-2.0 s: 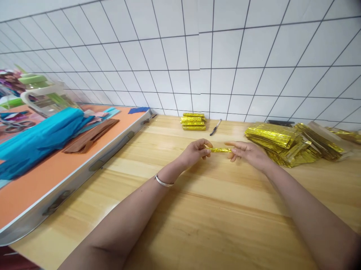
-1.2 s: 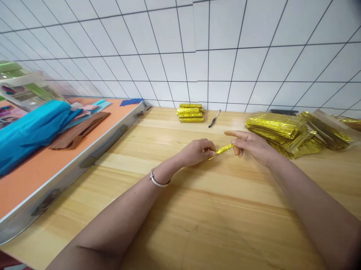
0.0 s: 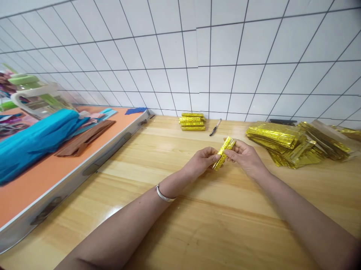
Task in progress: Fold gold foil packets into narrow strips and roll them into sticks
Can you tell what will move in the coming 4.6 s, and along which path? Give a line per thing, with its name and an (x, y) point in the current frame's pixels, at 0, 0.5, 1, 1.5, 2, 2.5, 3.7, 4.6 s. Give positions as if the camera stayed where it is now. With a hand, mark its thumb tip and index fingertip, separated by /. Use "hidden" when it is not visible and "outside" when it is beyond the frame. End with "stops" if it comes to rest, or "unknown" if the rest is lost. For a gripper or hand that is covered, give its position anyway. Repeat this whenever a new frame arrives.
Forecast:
left hand: (222, 155)/(220, 159) (220, 152)/(218, 157) (221, 153)/(220, 157) (218, 151)/(218, 154) (216, 154)/(216, 146) (216, 156)/(217, 149) (222, 148)/(223, 128) (222, 139)/(226, 136)
right hand: (225, 151)/(223, 140) (224, 151)/(223, 142) (221, 152)/(224, 147) (222, 151)/(226, 150) (223, 150)/(225, 154) (222, 151)/(224, 154) (229, 148)/(230, 146) (225, 151)/(227, 146)

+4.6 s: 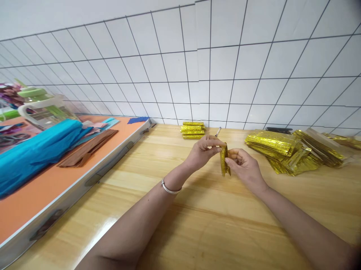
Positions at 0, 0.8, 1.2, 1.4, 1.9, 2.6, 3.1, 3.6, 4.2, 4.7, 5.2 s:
left hand: (223, 149)/(227, 145) (221, 149)/(221, 146) (220, 148)/(218, 147) (221, 149)/(218, 148) (221, 148)/(218, 148) (222, 153)/(219, 150) (224, 152)/(220, 150) (224, 151)/(222, 150) (224, 151)/(223, 151) (225, 152)/(221, 152) (225, 153)/(221, 153)

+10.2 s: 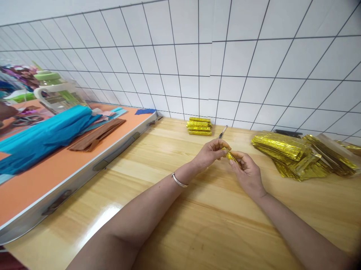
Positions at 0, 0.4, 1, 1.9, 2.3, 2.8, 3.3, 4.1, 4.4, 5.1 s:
gold foil packet: (232, 158) (234, 147) (239, 155) (234, 166) (234, 168) stops
left hand: (230, 151)/(230, 148) (221, 143)/(219, 141) (236, 170)/(230, 165) (236, 159)/(234, 150) (236, 159)/(232, 152) (236, 159)/(233, 154) (236, 161)/(236, 156) (234, 161)/(237, 156) (234, 162)/(237, 156) (237, 161)/(234, 155)
right hand: (231, 162)/(232, 153) (240, 156)/(248, 144) (246, 152)/(251, 144) (237, 159)/(237, 149) (236, 159)/(238, 152) (239, 157)/(240, 154) (238, 157)/(241, 156) (239, 157)/(238, 155) stops

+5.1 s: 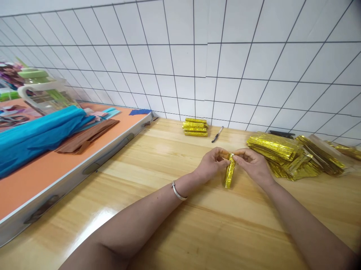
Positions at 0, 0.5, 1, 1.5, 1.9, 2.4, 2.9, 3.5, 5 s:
gold foil packet: (230, 171) (232, 159) (231, 158) stops
left hand: (231, 162)/(229, 156) (238, 168)/(235, 149) (231, 160)/(234, 151) (226, 159)/(228, 152) (227, 160)/(229, 152) (227, 161)/(231, 154) (226, 159)/(230, 154) (227, 162)/(229, 156) (228, 164)/(228, 156)
right hand: (234, 157)/(233, 154) (241, 152)/(240, 150) (239, 155)/(236, 152) (236, 156)/(234, 156) (235, 155)/(235, 156) (235, 155)/(236, 158) (235, 159)/(235, 152) (234, 160)/(232, 151) (237, 159)/(236, 153)

